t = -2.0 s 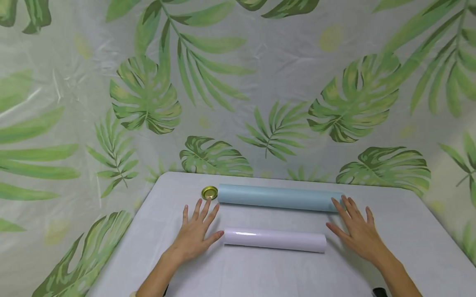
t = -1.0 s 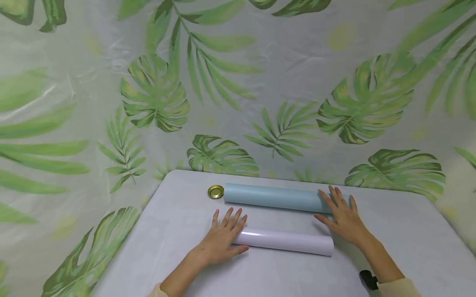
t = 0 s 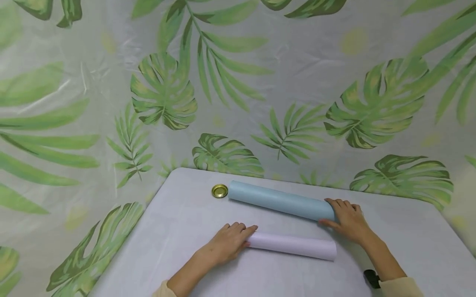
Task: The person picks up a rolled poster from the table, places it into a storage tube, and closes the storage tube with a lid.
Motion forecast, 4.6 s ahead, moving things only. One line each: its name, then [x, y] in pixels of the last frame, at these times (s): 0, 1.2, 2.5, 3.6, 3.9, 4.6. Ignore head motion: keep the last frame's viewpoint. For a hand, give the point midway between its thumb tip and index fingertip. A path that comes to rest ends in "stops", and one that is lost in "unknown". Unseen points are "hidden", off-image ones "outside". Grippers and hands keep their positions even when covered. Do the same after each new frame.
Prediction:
light blue storage tube: [289, 203] [345, 207] [338, 218] [323, 222] [319, 222] [312, 222]
rolled pale lilac poster: [285, 243] [226, 215] [216, 208] [227, 211] [229, 213] [225, 215]
left hand: [256, 235] [202, 214] [194, 206] [207, 203] [212, 205] [221, 209]
right hand: [323, 209] [390, 224] [386, 228] [372, 230] [367, 229] [358, 230]

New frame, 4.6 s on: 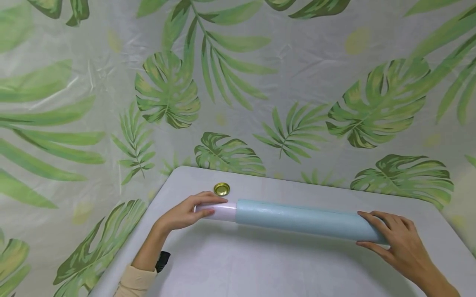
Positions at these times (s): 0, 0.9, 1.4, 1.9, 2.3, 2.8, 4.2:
rolled pale lilac poster: [228, 212] [223, 213] [219, 207] [222, 203] [225, 205] [228, 207] hidden
left hand: [224, 206] [229, 209] [222, 199] [214, 201] [222, 206] [229, 207] [236, 210]

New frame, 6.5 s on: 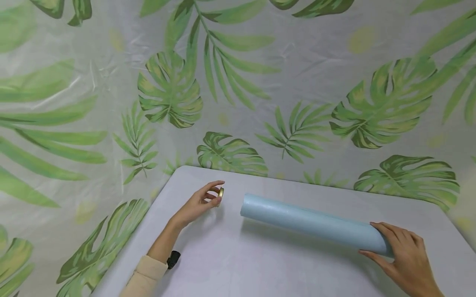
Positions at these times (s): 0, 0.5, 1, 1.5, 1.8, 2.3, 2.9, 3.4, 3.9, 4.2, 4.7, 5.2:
light blue storage tube: [318, 223] [315, 223] [309, 223] [307, 225] [307, 225] [307, 225] [307, 232] [306, 232] [302, 236] [304, 238] [306, 240] [307, 237]
round gold lid: [221, 193] [230, 201] [233, 205] [232, 206] [232, 207] [232, 209] [228, 216] [226, 217] [223, 216] [226, 216] [228, 219] [230, 214]
left hand: [227, 190] [235, 199] [238, 202] [237, 202] [238, 203] [239, 206] [235, 212] [234, 214] [228, 213] [233, 214] [234, 217] [237, 212]
right hand: [369, 237] [366, 236] [361, 236] [359, 236] [359, 236] [355, 236] [352, 242] [350, 244] [346, 250] stops

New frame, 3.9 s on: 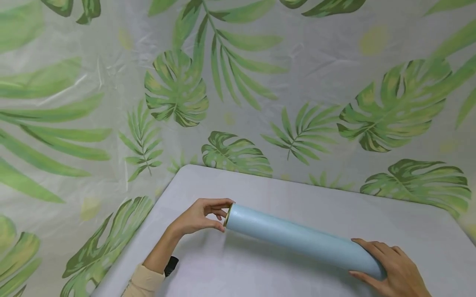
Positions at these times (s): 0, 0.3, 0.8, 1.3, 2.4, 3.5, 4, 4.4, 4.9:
light blue storage tube: [306, 239] [308, 241] [310, 243] [312, 240] [310, 241] [308, 240] [300, 231] [295, 228] [294, 228]
right hand: [351, 255] [353, 255] [354, 256] [355, 254] [352, 254] [349, 250] [340, 239] [336, 234] [334, 234]

